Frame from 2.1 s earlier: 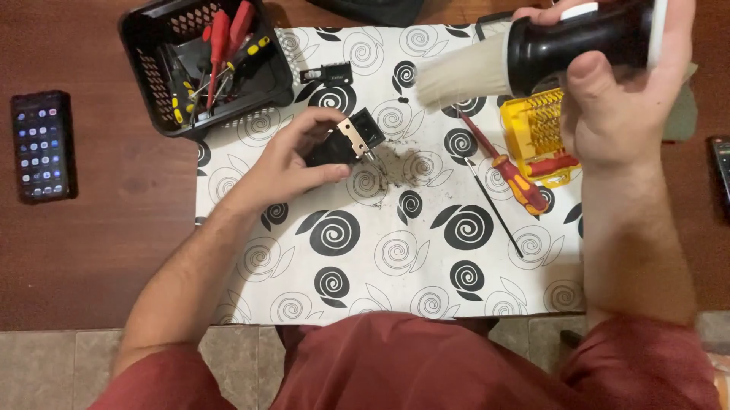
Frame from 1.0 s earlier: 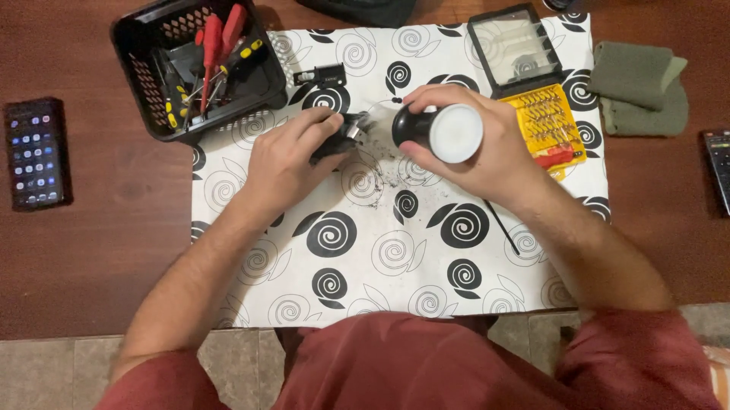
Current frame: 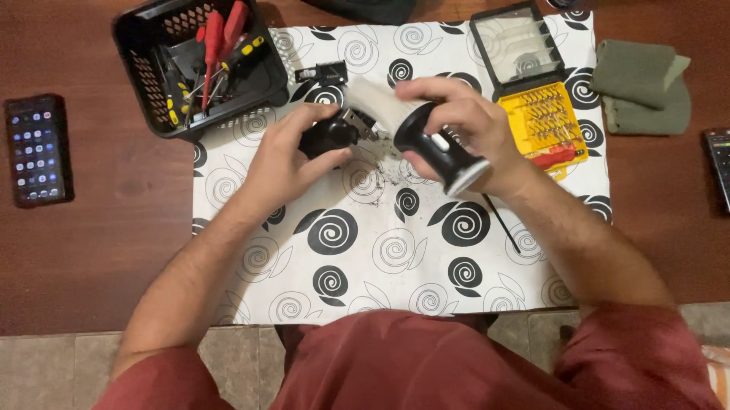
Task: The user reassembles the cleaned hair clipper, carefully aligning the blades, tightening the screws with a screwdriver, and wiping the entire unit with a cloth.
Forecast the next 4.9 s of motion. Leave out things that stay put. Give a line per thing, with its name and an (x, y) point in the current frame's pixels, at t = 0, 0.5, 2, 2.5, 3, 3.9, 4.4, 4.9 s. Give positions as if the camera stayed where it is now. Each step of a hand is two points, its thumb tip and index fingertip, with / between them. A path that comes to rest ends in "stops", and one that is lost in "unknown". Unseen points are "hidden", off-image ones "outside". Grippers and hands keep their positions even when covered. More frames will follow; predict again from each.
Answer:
black hair clipper: (327, 136) (324, 133) (332, 141) (327, 142) (330, 129) (329, 124) (349, 132) (343, 138)
black and white duster brush: (424, 137) (428, 139) (455, 126) (427, 147) (412, 167) (452, 122) (483, 113) (520, 83)
left hand: (349, 154)/(336, 113) (343, 149)/(329, 110) (346, 166)/(338, 121) (349, 163)/(340, 121) (343, 153)/(335, 102) (333, 148)/(322, 98) (332, 149)/(341, 116) (352, 162)/(350, 117)
right hand: (403, 155)/(427, 124) (405, 147)/(410, 124) (425, 153)/(437, 86) (404, 173)/(400, 122) (407, 179)/(387, 144) (419, 134)/(433, 88) (450, 131)/(450, 91) (486, 85)/(499, 48)

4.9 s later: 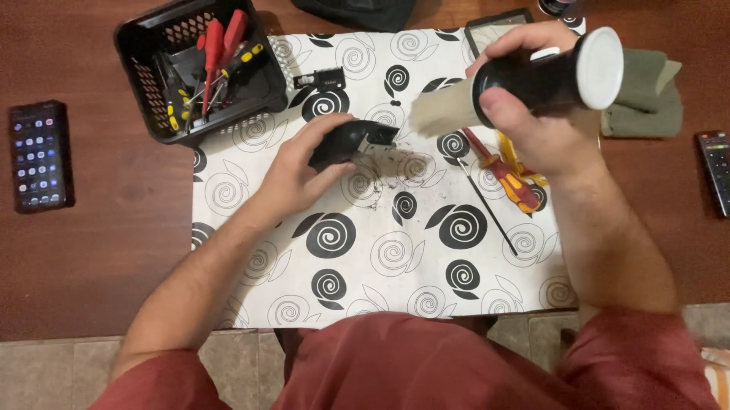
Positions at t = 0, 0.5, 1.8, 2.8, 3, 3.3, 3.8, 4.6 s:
black and white duster brush: (519, 87) (491, 122) (515, 101) (429, 148) (442, 140) (468, 121) (468, 109) (439, 123)
right hand: (485, 89)/(498, 53) (452, 135)/(471, 85) (466, 127)/(494, 56) (409, 173)/(406, 123) (413, 157)/(417, 109) (437, 152)/(440, 95) (436, 128)/(449, 77) (418, 146)/(422, 108)

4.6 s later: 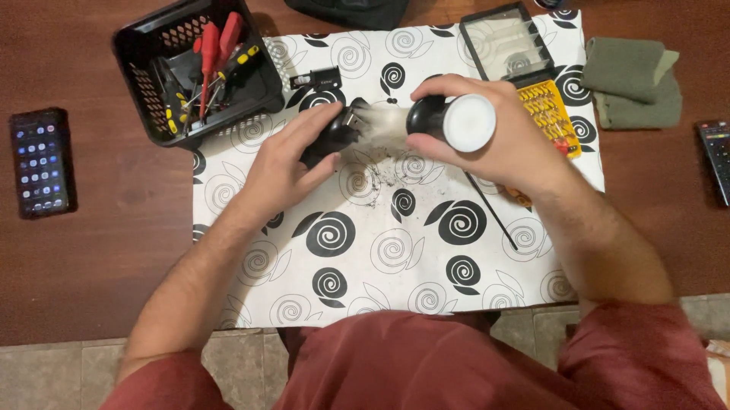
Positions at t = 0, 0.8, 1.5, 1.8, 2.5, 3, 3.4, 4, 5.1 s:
black and white duster brush: (431, 120) (453, 105) (436, 129) (435, 127) (431, 120) (436, 117) (509, 76) (445, 107) (493, 83)
left hand: (338, 156)/(339, 107) (337, 153)/(338, 105) (336, 155)/(338, 103) (337, 154)/(336, 101) (336, 154)/(337, 107) (335, 153)/(336, 108) (330, 151)/(329, 99) (337, 156)/(338, 105) (327, 171)/(329, 114)
right hand: (411, 144)/(414, 105) (426, 127)/(430, 79) (414, 151)/(411, 102) (415, 152)/(414, 100) (405, 148)/(412, 92) (408, 145)/(417, 89) (470, 99)/(493, 34) (415, 135)/(423, 75) (461, 109)/(465, 63)

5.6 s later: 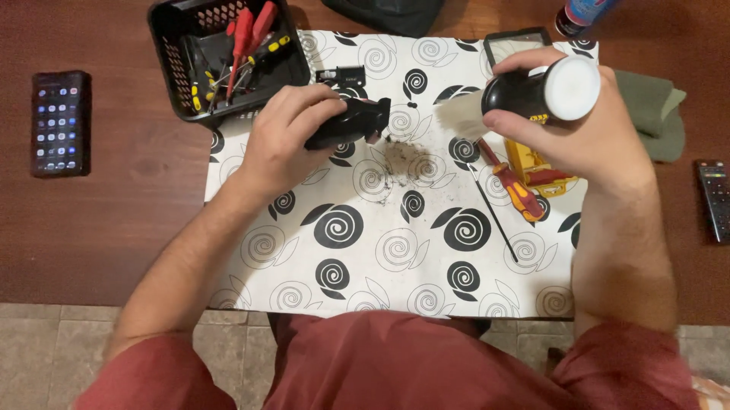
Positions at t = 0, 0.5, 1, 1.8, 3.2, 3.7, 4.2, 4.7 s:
black hair clipper: (342, 123) (294, 134) (282, 153) stops
black and white duster brush: (522, 98) (525, 89) (530, 83) (520, 88) (418, 93) (499, 75) (515, 103) (498, 134)
red and yellow screwdriver: (509, 181) (509, 181) (509, 181) (509, 181) (509, 181) (509, 181) (514, 205) (501, 213)
thin black stick brush: (494, 215) (494, 215) (494, 215) (494, 215) (494, 215) (494, 215) (513, 224) (534, 232)
left hand: (337, 123)/(338, 103) (297, 153)/(291, 116) (289, 176)/(284, 144) (403, 119)/(409, 121) (328, 209)/(340, 215) (496, 171)/(497, 169) (521, 218)/(525, 210) (509, 225)/(507, 221)
right hand: (489, 117)/(498, 77) (495, 108)/(505, 67) (499, 100)/(508, 62) (495, 107)/(502, 70) (411, 114)/(401, 81) (491, 88)/(488, 54) (504, 117)/(514, 87) (487, 148)/(490, 118)

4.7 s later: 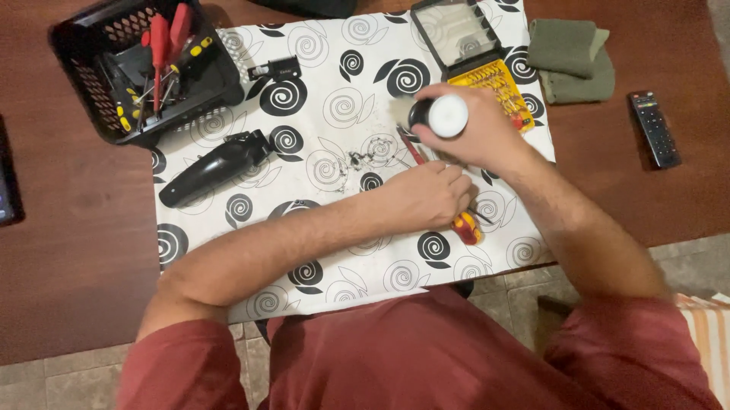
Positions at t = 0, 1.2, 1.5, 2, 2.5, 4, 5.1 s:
black and white duster brush: (427, 115) (360, 132) (341, 154) (373, 160) (350, 129) (455, 128) (472, 127)
red and yellow screwdriver: (443, 194) (304, 272) (302, 278) (302, 275) (306, 271) (317, 256) (317, 253)
thin black stick brush: (470, 210) (330, 269) (331, 281) (335, 281) (338, 276) (351, 262) (352, 259)
left hand: (458, 202)/(456, 197) (343, 267)/(345, 261) (341, 274)/(346, 263) (337, 271)/(342, 264) (338, 266)/(343, 258) (341, 251)/(351, 243) (338, 246)/(351, 239)
right hand: (419, 131)/(417, 101) (365, 151)/(337, 134) (351, 171)/(321, 159) (391, 176)/(352, 171) (359, 150)/(328, 137) (448, 147)/(434, 121) (458, 137)/(455, 112)

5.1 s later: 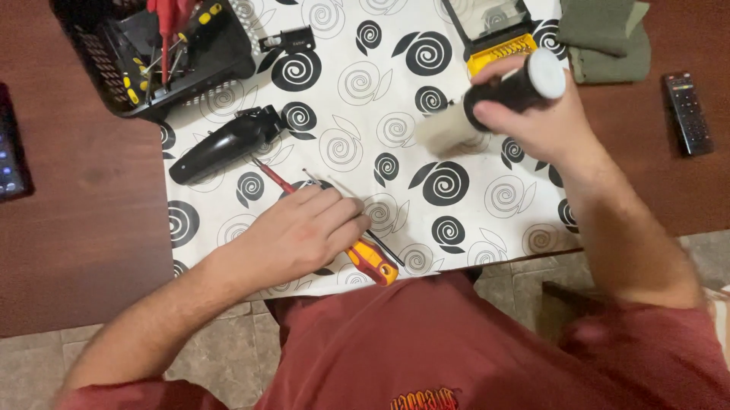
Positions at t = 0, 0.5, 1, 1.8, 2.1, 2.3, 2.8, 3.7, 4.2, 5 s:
black and white duster brush: (496, 99) (507, 86) (515, 64) (463, 40) (479, 36) (416, 15) (408, 35) (388, 62) (385, 66) (406, 68)
red and yellow screwdriver: (332, 227) (332, 225) (336, 225) (339, 218) (343, 214) (370, 190) (404, 174) (398, 178) (386, 165) (369, 182)
thin black stick brush: (368, 233) (370, 233) (370, 232) (374, 225) (376, 222) (400, 202) hidden hidden hidden (378, 170)
left hand: (351, 221)/(364, 215) (354, 221)/(364, 214) (354, 220)/(367, 214) (361, 211)/(372, 205) (364, 209)/(370, 207) (389, 183)/(391, 185) (416, 185)/(422, 182) (412, 187)/(412, 185) (399, 186)/(404, 172) (387, 189)/(388, 188)
right hand: (480, 110)/(479, 82) (490, 103)/(485, 72) (500, 81)/(490, 54) (451, 61)/(442, 26) (470, 61)/(450, 30) (409, 44)/(396, 1) (401, 63)/(382, 16) (387, 93)/(354, 64) (387, 99)/(357, 62) (414, 93)/(388, 63)

